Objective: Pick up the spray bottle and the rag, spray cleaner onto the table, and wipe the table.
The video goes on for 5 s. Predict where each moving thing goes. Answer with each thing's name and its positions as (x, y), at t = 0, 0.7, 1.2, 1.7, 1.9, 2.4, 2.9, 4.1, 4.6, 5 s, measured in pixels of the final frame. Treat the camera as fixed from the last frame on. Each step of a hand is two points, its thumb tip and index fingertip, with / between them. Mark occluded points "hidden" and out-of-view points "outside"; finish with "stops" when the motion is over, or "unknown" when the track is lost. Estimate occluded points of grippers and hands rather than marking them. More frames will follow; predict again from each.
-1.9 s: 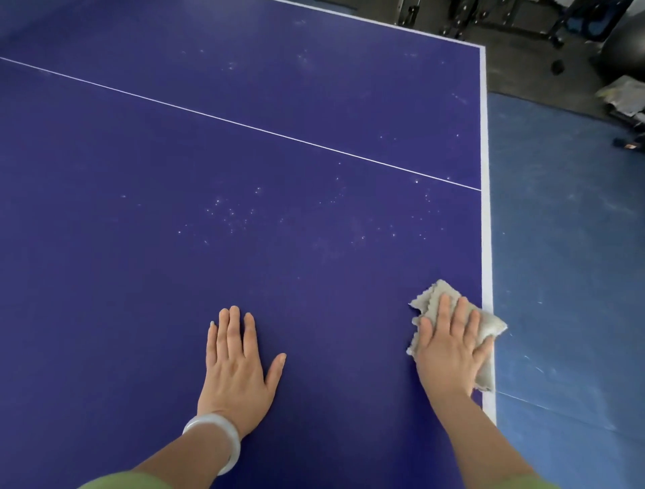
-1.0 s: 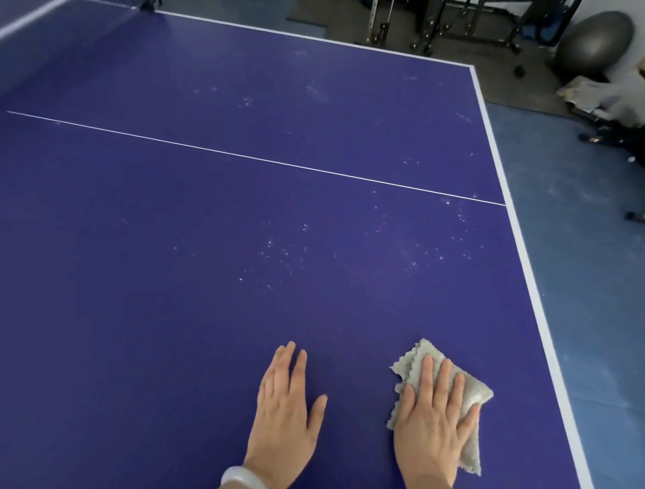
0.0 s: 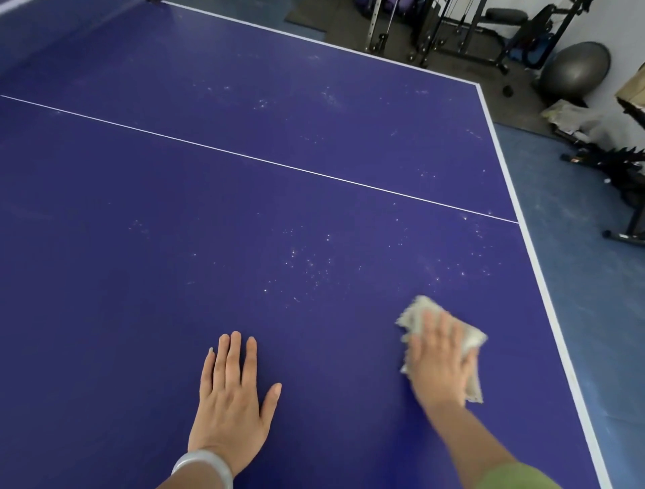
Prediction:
light gray cleaning rag: (442, 346) (480, 391) (478, 376) (518, 287) (468, 284) (473, 223) (479, 250) (431, 318) (410, 328) (372, 302)
left hand: (273, 385)/(246, 348) (274, 384)/(245, 348) (387, 356)/(362, 327) (397, 338)/(368, 310) (398, 338)/(368, 311) (396, 338)/(369, 310) (397, 337)/(368, 311) (350, 340)/(339, 303) (230, 325)/(197, 303) (229, 328)/(198, 307)
right hand: (408, 354)/(431, 316) (458, 375)/(479, 350) (460, 369)/(463, 345) (498, 278)/(513, 262) (458, 287)/(450, 259) (461, 217)/(468, 204) (459, 250)/(460, 234) (409, 309)/(425, 287) (385, 315)/(407, 296) (350, 301)/(361, 278)

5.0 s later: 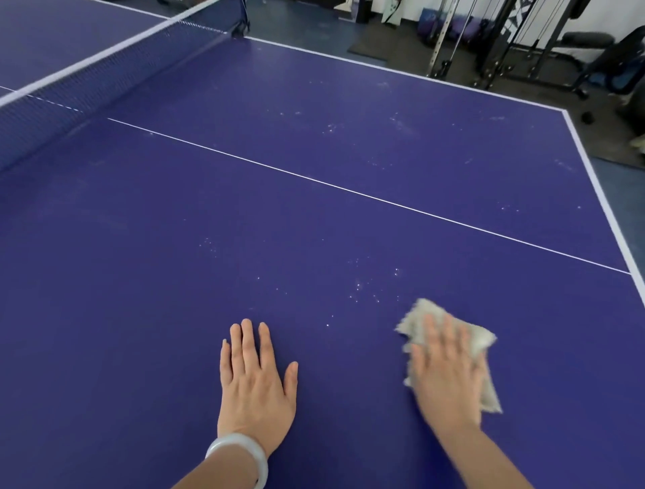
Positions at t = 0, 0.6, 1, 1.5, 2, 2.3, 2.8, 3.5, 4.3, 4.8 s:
light gray cleaning rag: (447, 354) (499, 354) (375, 312) (397, 223) (451, 259) (344, 288) (364, 350) (360, 347) (335, 336) (416, 312)
left hand: (289, 364)/(257, 336) (289, 365)/(258, 335) (287, 362)/(258, 334) (285, 363)/(257, 334) (286, 359)/(258, 333) (286, 358)/(257, 332) (289, 365)/(260, 340) (167, 306)/(157, 281) stops
right hand: (421, 350)/(433, 323) (474, 336)/(493, 315) (357, 316)/(358, 284) (379, 213)/(388, 203) (428, 252)/(441, 236) (326, 290)/(325, 262) (337, 342)/(361, 318) (340, 338)/(362, 312) (308, 315)/(341, 302) (390, 292)/(417, 283)

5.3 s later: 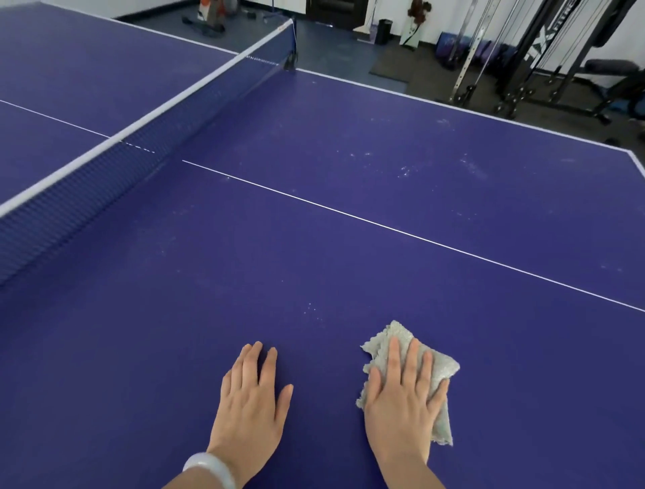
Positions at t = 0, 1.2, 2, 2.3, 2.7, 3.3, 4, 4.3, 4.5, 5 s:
light gray cleaning rag: (409, 381) (342, 261) (386, 300) (343, 339) (321, 331) (250, 337) (206, 311) (304, 258) (203, 266) (179, 234)
left hand: (285, 378)/(266, 359) (259, 333)/(239, 316) (261, 335)/(241, 309) (258, 341)/(240, 324) (216, 339)/(218, 305) (110, 314)/(94, 296) (112, 314)/(94, 298) (110, 312)/(94, 299) (110, 311)/(95, 298) (114, 315)/(96, 298)
right hand: (381, 370)/(397, 350) (322, 263)/(326, 240) (361, 296)/(378, 273) (315, 331)/(340, 310) (294, 324)/(321, 302) (224, 324)/(256, 306) (189, 321)/(187, 296) (284, 249)/(303, 234) (186, 275)/(181, 254) (162, 239)/(159, 218)

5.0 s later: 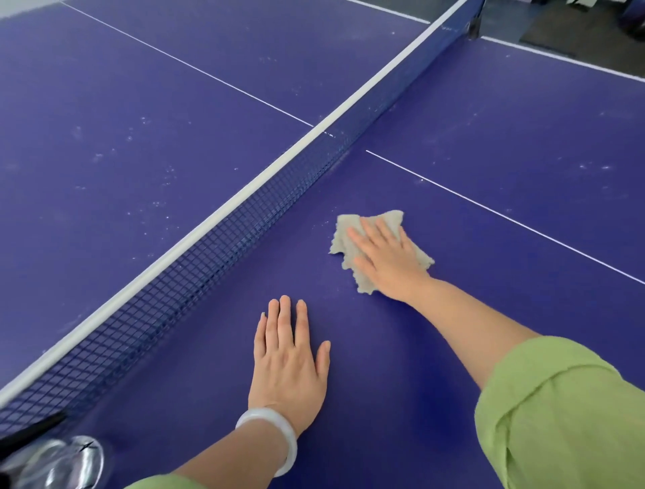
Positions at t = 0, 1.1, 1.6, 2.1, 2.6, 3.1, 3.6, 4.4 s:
light gray cleaning rag: (378, 249) (485, 273) (547, 371) (434, 367) (315, 329) (258, 303) (322, 354) (416, 487)
left hand: (321, 341)/(295, 311) (321, 341)/(296, 311) (321, 343)/(295, 312) (261, 377)/(236, 349) (244, 394)/(223, 361) (247, 399)/(223, 360) (247, 399)/(224, 361) (221, 443)/(213, 391)
right hand: (361, 252)/(355, 225) (454, 260)/(476, 242) (507, 354)/(535, 332) (398, 368)/(417, 333) (285, 342)/(286, 304) (233, 316)/(232, 276) (297, 363)/(308, 320) (376, 475)/(407, 428)

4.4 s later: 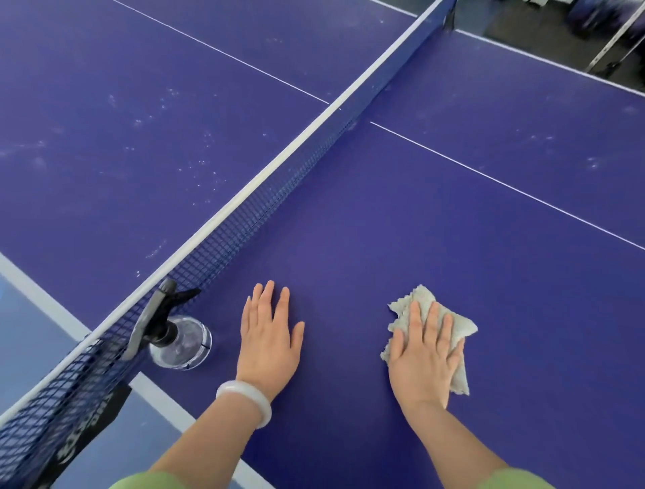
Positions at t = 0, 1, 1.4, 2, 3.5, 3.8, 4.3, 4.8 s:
light gray cleaning rag: (429, 338) outside outside outside outside outside outside outside
left hand: (298, 317)/(282, 290) (308, 384)/(278, 344) (307, 385)/(278, 349) (378, 431)/(368, 385) outside/(507, 460) outside outside outside
right hand: (403, 333)/(420, 308) outside/(372, 464) outside/(403, 458) outside outside outside outside outside

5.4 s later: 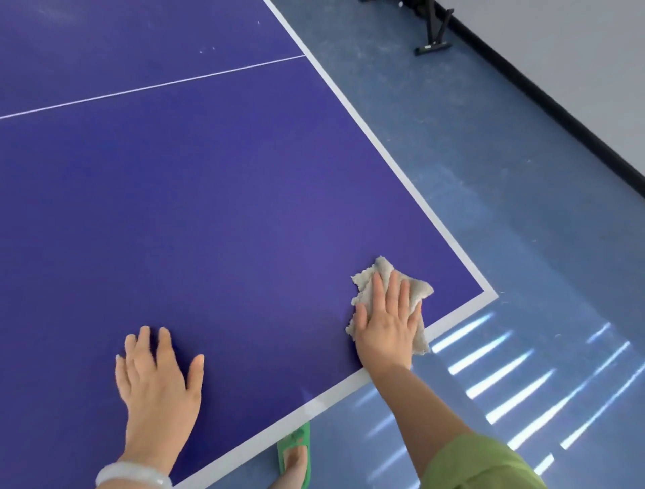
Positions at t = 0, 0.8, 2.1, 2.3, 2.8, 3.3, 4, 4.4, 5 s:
light gray cleaning rag: (390, 305) (469, 275) (505, 95) (479, 75) (415, 15) (331, 2) (283, 47) (234, 35) (232, 67)
left hand: (195, 356)/(159, 339) (402, 261)/(353, 225) (461, 112)/(435, 114) (443, 92)/(418, 95) (393, 37)/(371, 43) (330, 51)/(309, 63) (285, 80)/(277, 103) stops
right hand: (363, 302)/(376, 275) (452, 268)/(465, 250) (503, 87)/(504, 93) (478, 65)/(474, 72) (413, 5)/(406, 12) outside/(312, 1) (287, 48)/(270, 60) (234, 37)/(212, 42) (233, 75)/(209, 73)

